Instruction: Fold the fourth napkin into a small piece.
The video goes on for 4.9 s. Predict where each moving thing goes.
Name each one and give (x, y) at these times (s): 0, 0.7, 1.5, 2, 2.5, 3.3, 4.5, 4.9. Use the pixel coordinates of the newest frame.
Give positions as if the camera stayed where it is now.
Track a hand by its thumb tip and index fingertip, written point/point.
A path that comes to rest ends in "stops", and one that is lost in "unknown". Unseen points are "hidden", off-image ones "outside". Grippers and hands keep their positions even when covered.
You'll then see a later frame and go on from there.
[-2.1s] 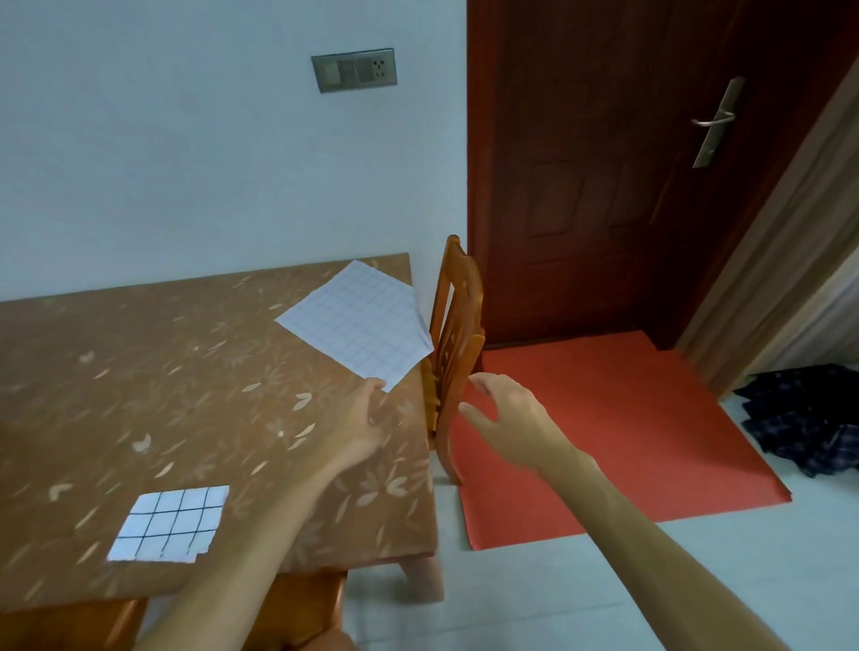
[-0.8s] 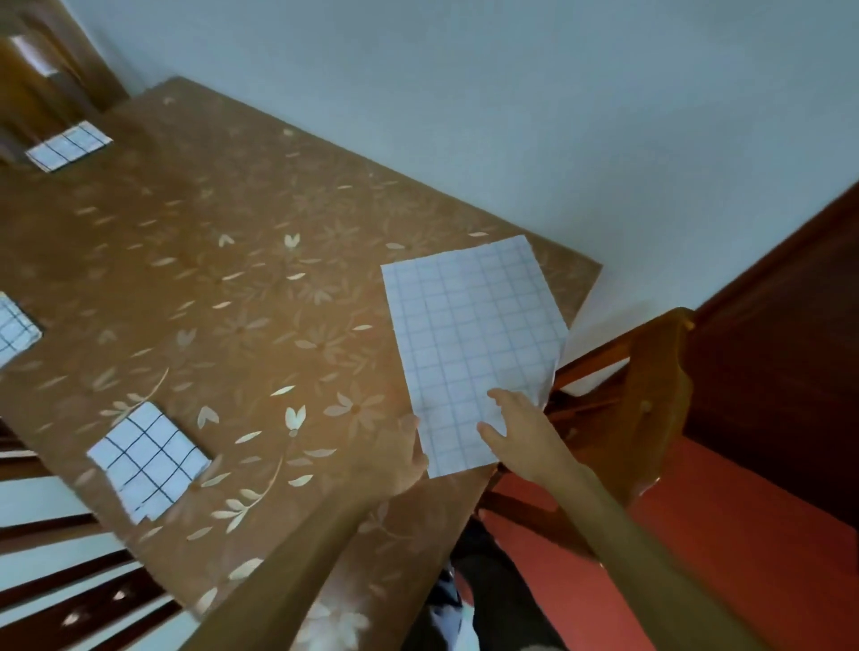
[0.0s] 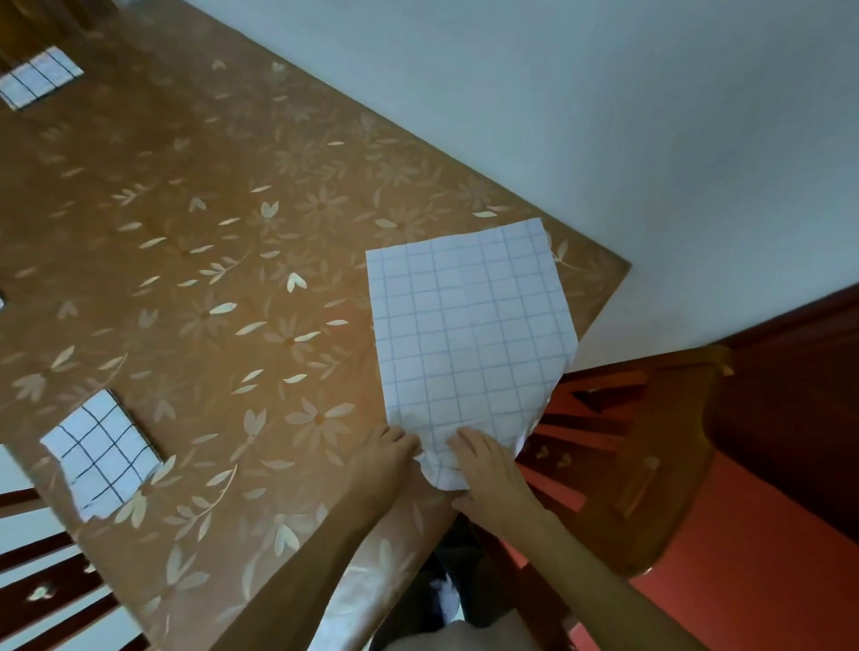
white checked napkin: (470, 342) (358, 377) (377, 409) (384, 422) (392, 418) (392, 414) (391, 417) (385, 416)
left hand: (409, 470)/(412, 462) (228, 489)/(247, 483) (268, 517)/(276, 505) (264, 437)/(253, 463) (284, 388)/(278, 401) (372, 399)/(363, 363) (383, 455)/(372, 415) (382, 454)/(371, 412)
right hand: (455, 496)/(450, 433) (456, 434)/(441, 404) (470, 430)/(464, 422) (470, 373)/(470, 381) (458, 355)/(464, 374) (380, 395)/(388, 363) (401, 432)/(410, 395) (460, 419)/(474, 386)

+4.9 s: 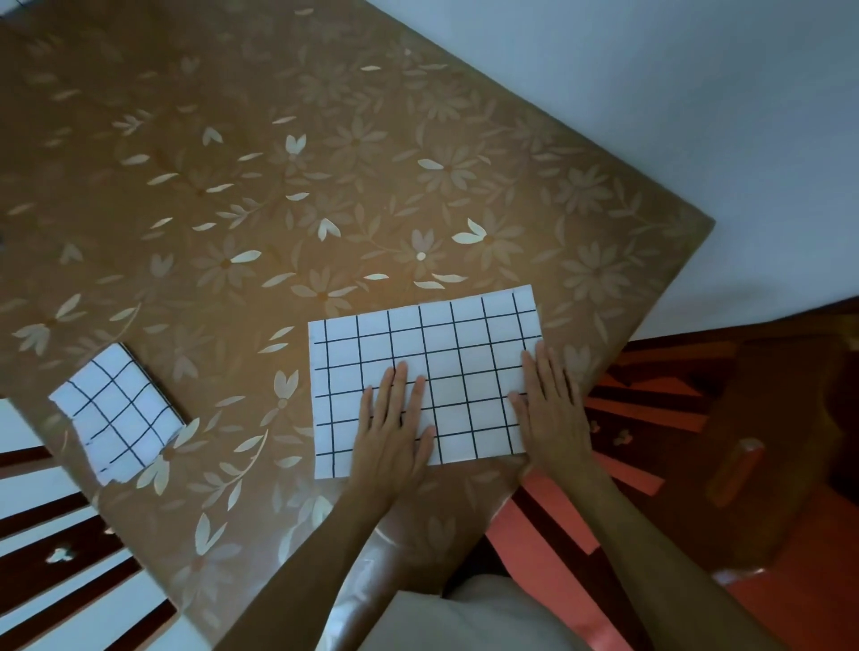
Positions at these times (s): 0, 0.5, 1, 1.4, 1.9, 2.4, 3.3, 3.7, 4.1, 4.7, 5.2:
white checked napkin: (427, 383) (426, 386) (461, 398) (480, 395) (462, 399) (451, 409) (452, 403) (445, 406) (445, 406) (443, 401) (445, 414)
left hand: (429, 424)/(415, 378) (505, 424)/(512, 399) (492, 343)/(490, 304) (532, 321)/(544, 290) (420, 371)/(437, 353) (391, 426)/(385, 429) (408, 424)/(416, 396) (467, 405)/(480, 363) (461, 396)/(460, 343) (481, 498)/(469, 447) (451, 502)/(448, 464)
right hand: (517, 389)/(533, 352) (549, 423)/(581, 407) (600, 405)/(595, 401) (610, 345)/(600, 341) (500, 429)/(497, 427) (473, 481)/(469, 480) (447, 492)/(447, 488) (469, 427)/(498, 392) (473, 439)/(512, 399) (533, 428)/(550, 428) (512, 473)/(507, 454)

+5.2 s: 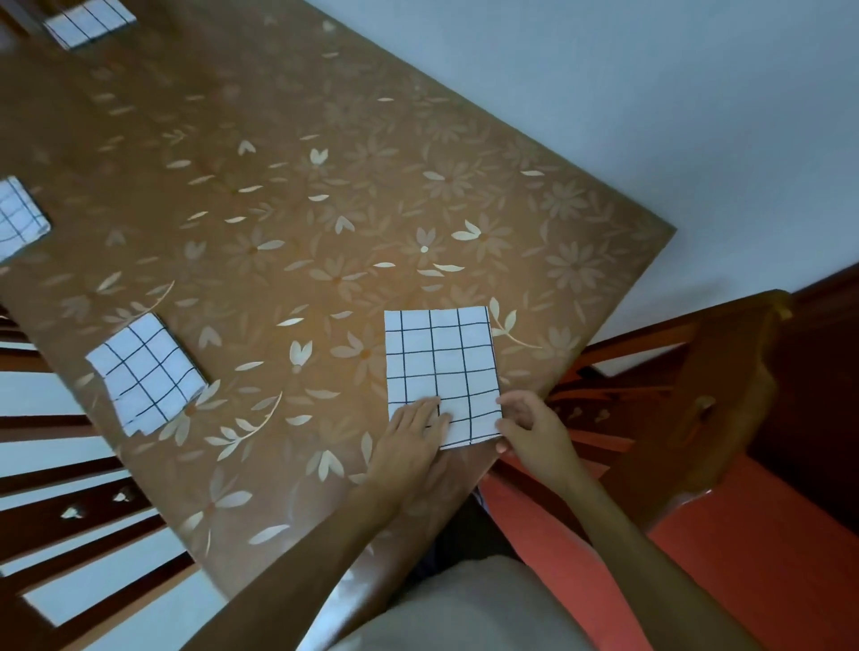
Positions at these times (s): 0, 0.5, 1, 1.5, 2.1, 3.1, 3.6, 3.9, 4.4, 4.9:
white checked napkin: (443, 376) (439, 371) (445, 363) (448, 361) (446, 359) (444, 362) (493, 349) (506, 346) (526, 343) (525, 336)
left hand: (446, 456)/(444, 424) (402, 410)/(417, 412) (398, 373)/(398, 375) (400, 353)/(394, 357) (437, 371)/(431, 335) (407, 343)/(397, 328) (476, 347)/(458, 324) (498, 353)/(484, 326) (505, 340)/(505, 330) (504, 336)/(500, 306)
right hand: (501, 423)/(496, 407) (491, 408)/(483, 390) (495, 361)/(496, 372) (495, 356)/(502, 365) (446, 369)/(448, 335) (473, 349)/(489, 338) (526, 366)/(537, 370) (534, 364)/(540, 361) (555, 349)/(564, 356) (551, 358)/(568, 327)

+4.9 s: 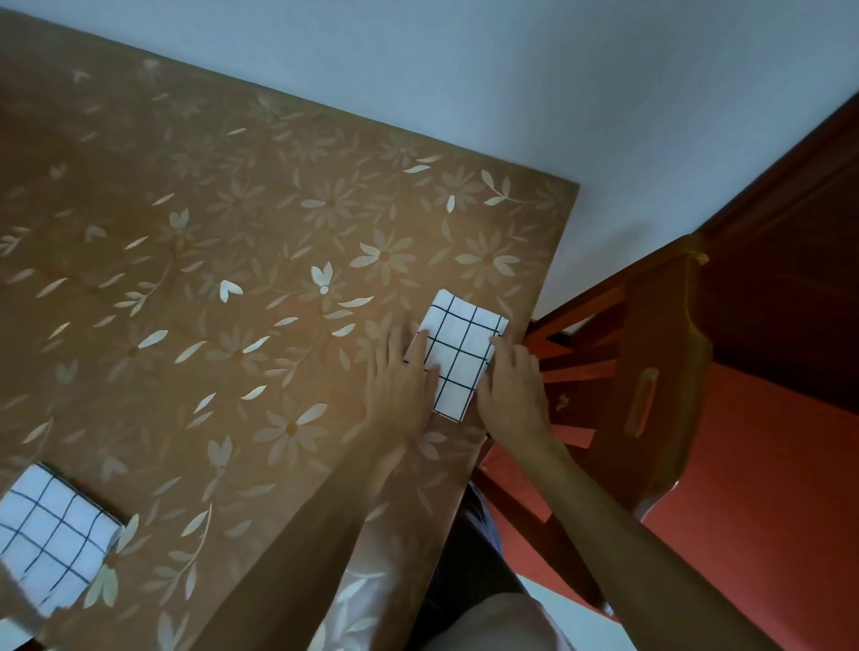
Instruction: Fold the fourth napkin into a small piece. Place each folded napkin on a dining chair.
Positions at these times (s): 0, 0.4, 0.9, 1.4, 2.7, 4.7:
white checked napkin: (456, 352) (481, 359) (482, 362) (481, 360) (460, 378) (460, 378)
white checked napkin: (54, 537) (54, 537) (54, 537) (54, 537) (54, 537) (82, 517)
left hand: (432, 363)/(419, 331) (457, 389)/(442, 362) (453, 388)/(434, 368) (444, 392)/(430, 366) outside outside
right hand: (485, 373)/(494, 334) (461, 373)/(453, 330) (472, 376)/(455, 329) (459, 371)/(458, 335) outside (62, 544)/(59, 488)

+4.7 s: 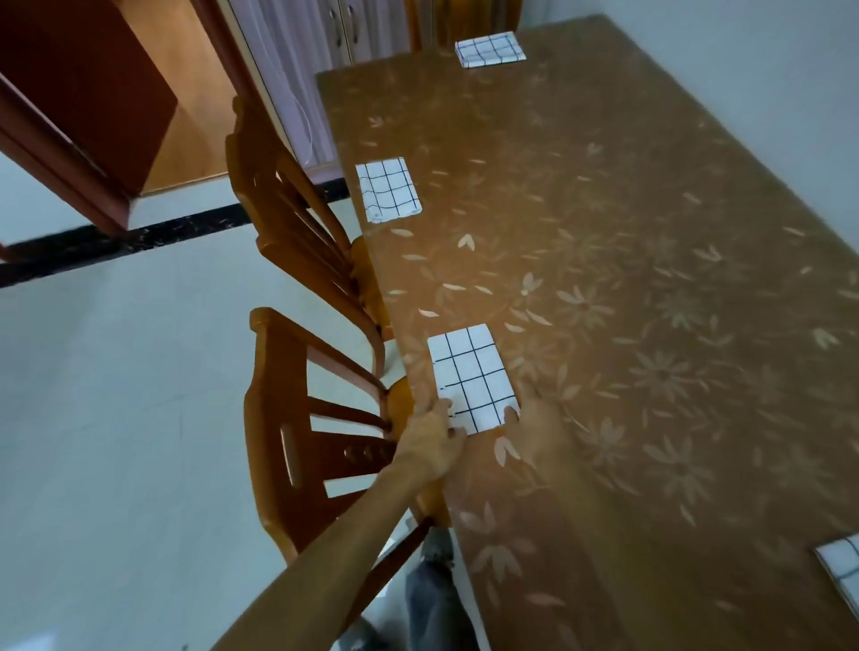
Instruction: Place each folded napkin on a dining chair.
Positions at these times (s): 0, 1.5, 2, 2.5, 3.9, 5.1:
white checked napkin: (472, 378) (447, 388) (482, 386) (482, 386) (482, 386) hidden
left hand: (462, 424)/(450, 399) (361, 364)/(363, 355) (220, 263)/(228, 272) (275, 193)/(288, 192) (344, 180)/(352, 184) (235, 20)/(242, 31)
right hand: (512, 403)/(527, 365) (419, 369)/(425, 345) (301, 297)/(318, 283) (337, 223)/(347, 214) (383, 198)/(393, 186) unknown

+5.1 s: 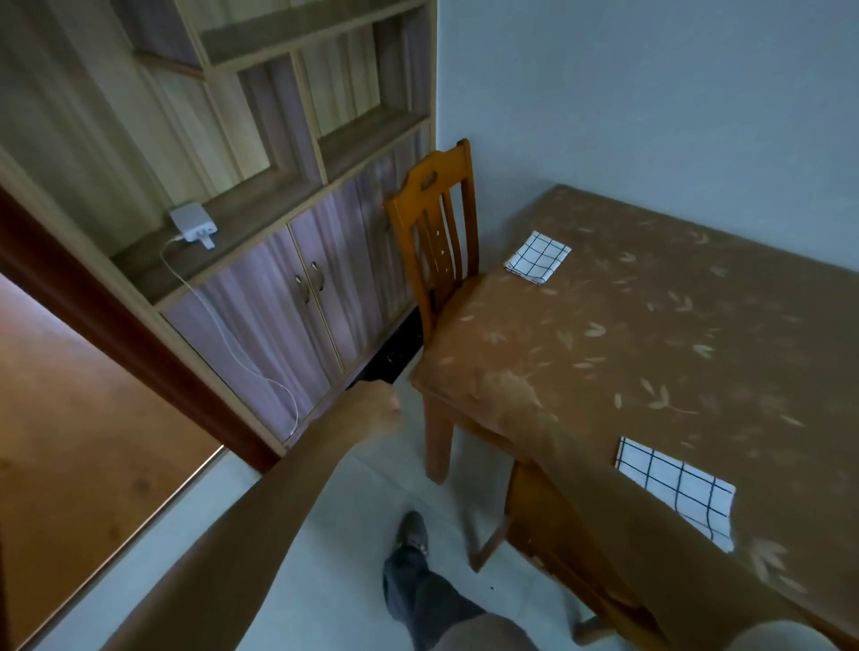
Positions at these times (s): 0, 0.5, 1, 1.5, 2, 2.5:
left hand: (395, 411)/(390, 411) (426, 270)/(424, 270) (493, 244)/(494, 243) (513, 252)/(520, 250) (516, 246)/(522, 244) (516, 241)/(521, 237)

